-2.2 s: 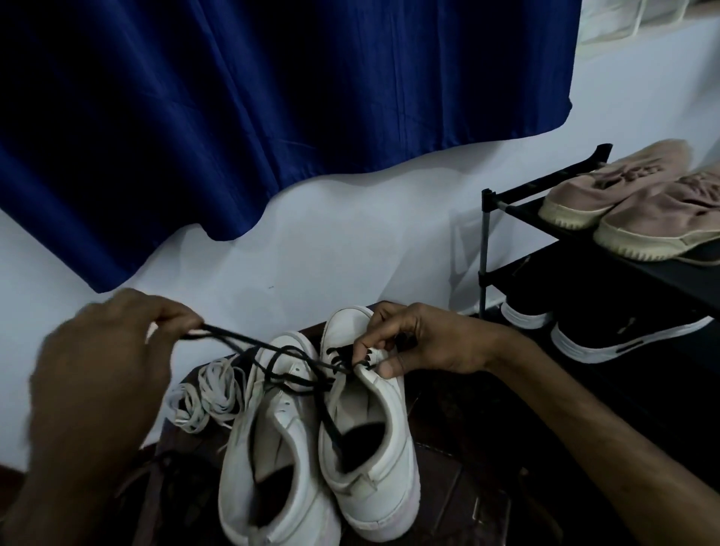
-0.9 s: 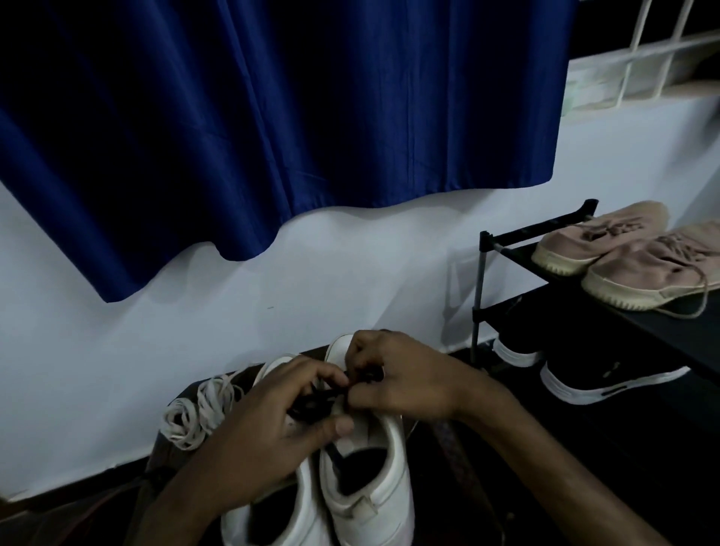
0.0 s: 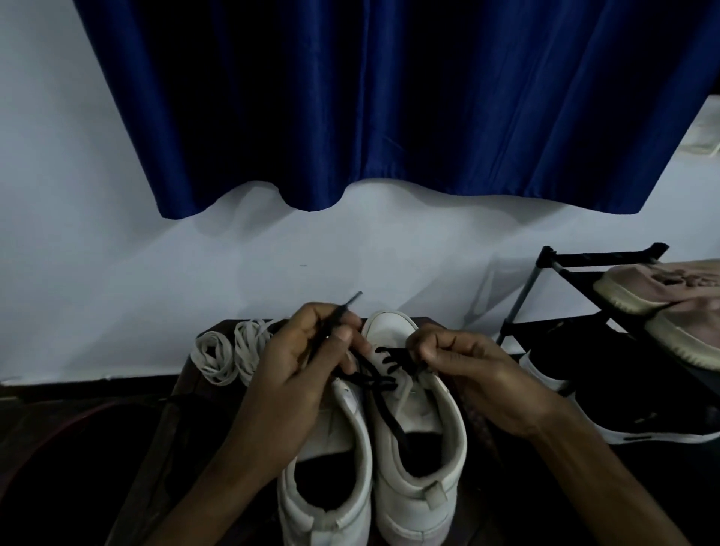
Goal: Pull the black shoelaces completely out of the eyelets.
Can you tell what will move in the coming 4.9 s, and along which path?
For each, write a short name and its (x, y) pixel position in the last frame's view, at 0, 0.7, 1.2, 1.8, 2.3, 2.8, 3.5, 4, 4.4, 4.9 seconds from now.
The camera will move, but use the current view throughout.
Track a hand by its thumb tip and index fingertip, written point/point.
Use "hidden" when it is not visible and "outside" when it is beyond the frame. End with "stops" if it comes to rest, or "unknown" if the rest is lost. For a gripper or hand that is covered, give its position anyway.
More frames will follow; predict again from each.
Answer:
black shoelace: (377, 371) (395, 381) (409, 367) (399, 365) (416, 367) (396, 363) (393, 368) (422, 362) (404, 359) (411, 365)
left hand: (348, 330)/(362, 330) (453, 419)/(423, 363) (411, 398)/(406, 371) (419, 389)/(412, 369) (415, 393)/(405, 372) (415, 390)/(406, 369) (419, 388)/(408, 372) (417, 394)/(408, 371) (416, 394)/(400, 361) (412, 365)/(414, 367)
right hand: (420, 350)/(418, 365) (413, 367)/(417, 368) (427, 345)/(424, 353) (407, 391)/(402, 382) (470, 312)/(476, 318) (402, 393)/(400, 391) (402, 380)/(400, 375) (532, 291)/(523, 282) (470, 306)/(467, 306) (413, 358)/(400, 353)

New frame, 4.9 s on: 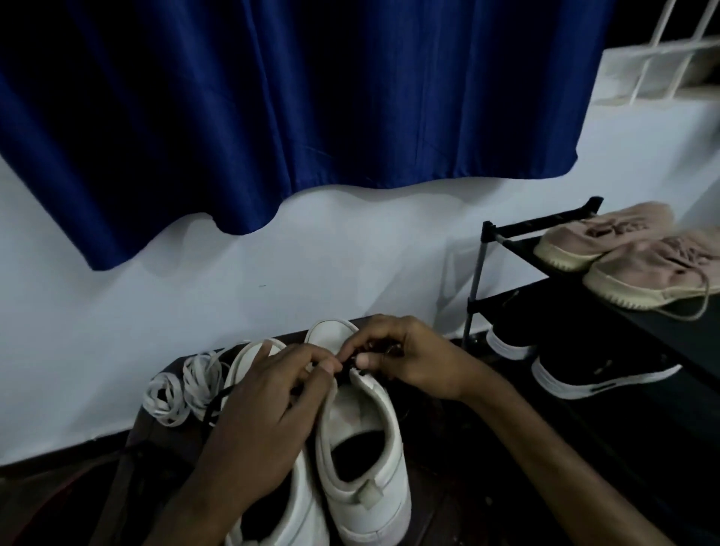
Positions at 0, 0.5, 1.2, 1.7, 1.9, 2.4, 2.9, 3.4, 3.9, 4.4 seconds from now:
black shoelace: (345, 367) (354, 370) (349, 366) (329, 358) (342, 363) (326, 361) (335, 370) (320, 360) (350, 361) (322, 368)
left hand: (331, 369)/(345, 369) (349, 365)/(335, 382) (349, 364)/(353, 372) (288, 339)/(294, 358) (339, 345)/(342, 340) (252, 319)/(261, 334) (354, 345)/(359, 349) (228, 334)/(255, 328) (338, 365)/(338, 363) (277, 312)/(304, 302)
right hand: (354, 359)/(341, 356) (363, 367)/(344, 355) (367, 375)/(341, 354) (370, 393)/(347, 357) stops

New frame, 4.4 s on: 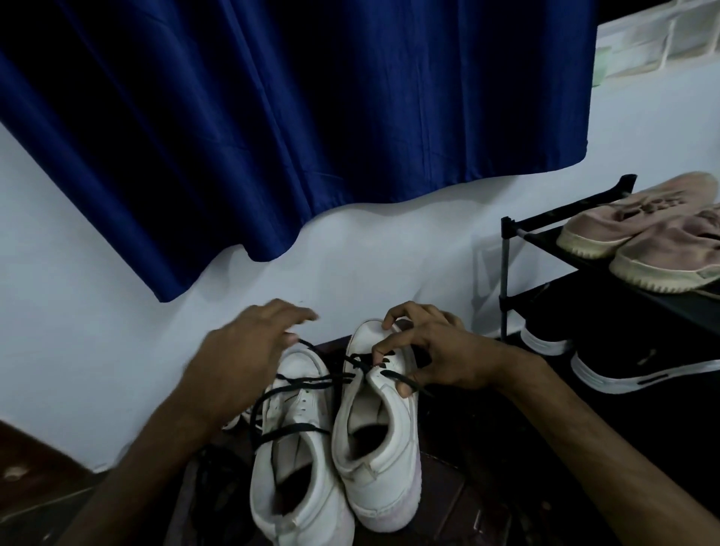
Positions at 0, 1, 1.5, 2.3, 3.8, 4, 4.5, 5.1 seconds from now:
black shoelace: (340, 374) (346, 367) (364, 364) (363, 363) (377, 368) (380, 368) (362, 370) (305, 459)
left hand: (296, 328)/(318, 317) (290, 374)/(305, 366) (337, 368)/(343, 370) (340, 383)/(337, 375) (379, 377)/(374, 368) (380, 377)/(377, 366) (350, 349)/(348, 376) (375, 379)/(373, 373)
right hand: (390, 394)/(368, 362) (392, 385)/(373, 361) (381, 362)/(370, 363) (387, 369)/(369, 362) (394, 375)/(397, 372) (390, 368)/(396, 364) (374, 354)/(370, 367) (383, 343)/(371, 368)

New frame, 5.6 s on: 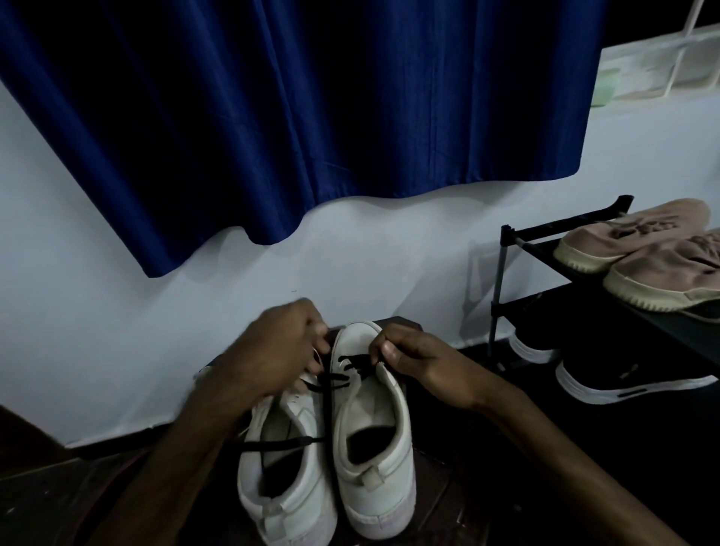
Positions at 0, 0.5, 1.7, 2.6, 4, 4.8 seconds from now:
black shoelace: (338, 374) (341, 371) (331, 375) (329, 374) (335, 367) (347, 361)
white sneaker: (372, 428) (368, 427) (357, 433) (357, 433) (350, 430) (359, 422)
left hand: (320, 330)/(325, 341) (373, 401)/(364, 369) (345, 398)/(334, 366) (349, 402)/(335, 371) (345, 404)/(338, 367) (352, 399)/(338, 360)
right hand: (379, 343)/(372, 362) (363, 366)/(362, 375) (341, 379)/(343, 386) (347, 382)/(339, 390) (362, 336)/(362, 335) (363, 340)/(349, 332)

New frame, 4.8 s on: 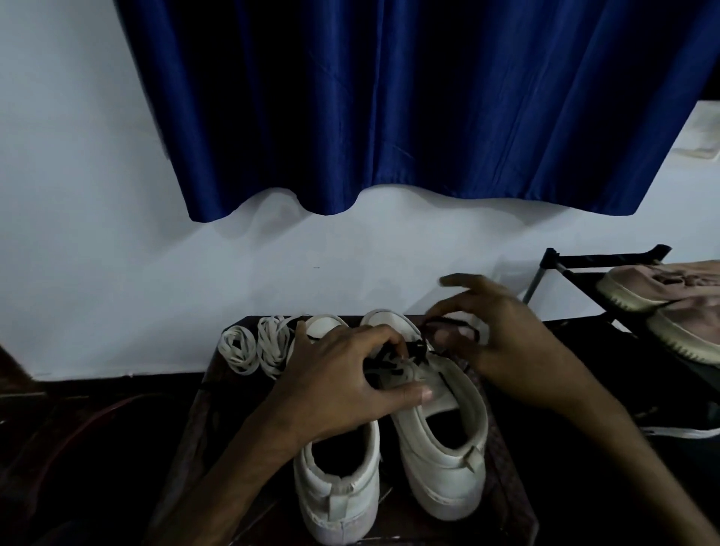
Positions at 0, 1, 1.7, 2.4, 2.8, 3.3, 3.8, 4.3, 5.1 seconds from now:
black shoelace: (416, 351) (433, 349) (419, 349) (412, 352) (410, 354) (414, 354) (436, 357) (426, 358) (412, 360)
white sneaker: (434, 417) (438, 419) (444, 412) (440, 413) (438, 414) (431, 414) (435, 417) (426, 420) (412, 423)
left hand: (438, 392)/(409, 348) (443, 395)/(413, 354) (444, 390)/(421, 336) (448, 389)/(416, 335) (442, 389)/(416, 337) (414, 385)/(410, 342) (432, 370)/(428, 356) (435, 376)/(433, 349) (411, 340)/(398, 350)
right hand: (437, 333)/(422, 322) (505, 292)/(501, 297) (439, 348)/(440, 358) (433, 372)/(427, 380) (423, 386)/(428, 386) (484, 293)/(471, 304) (444, 326)/(433, 328) (443, 347)/(432, 345) (424, 354)/(415, 351)

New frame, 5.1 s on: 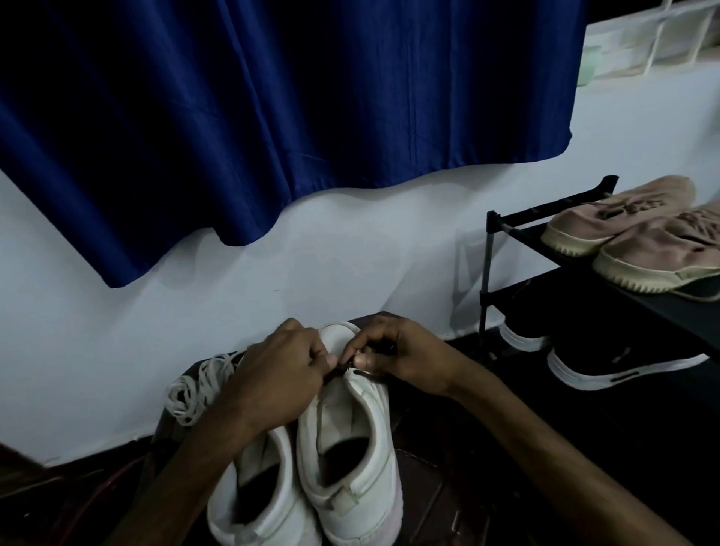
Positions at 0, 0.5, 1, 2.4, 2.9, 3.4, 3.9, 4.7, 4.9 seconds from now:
black shoelace: (338, 369) (352, 366) (320, 367) (354, 362) (306, 371) (350, 365) (319, 371) (291, 360) (289, 368)
left hand: (332, 349)/(323, 362) (347, 367)/(351, 365) (267, 324)/(276, 330) (344, 354)/(349, 348) (265, 338)/(277, 339) (348, 355)/(341, 355) (299, 322)/(311, 315) (236, 342)/(239, 340) (227, 333)/(221, 345)

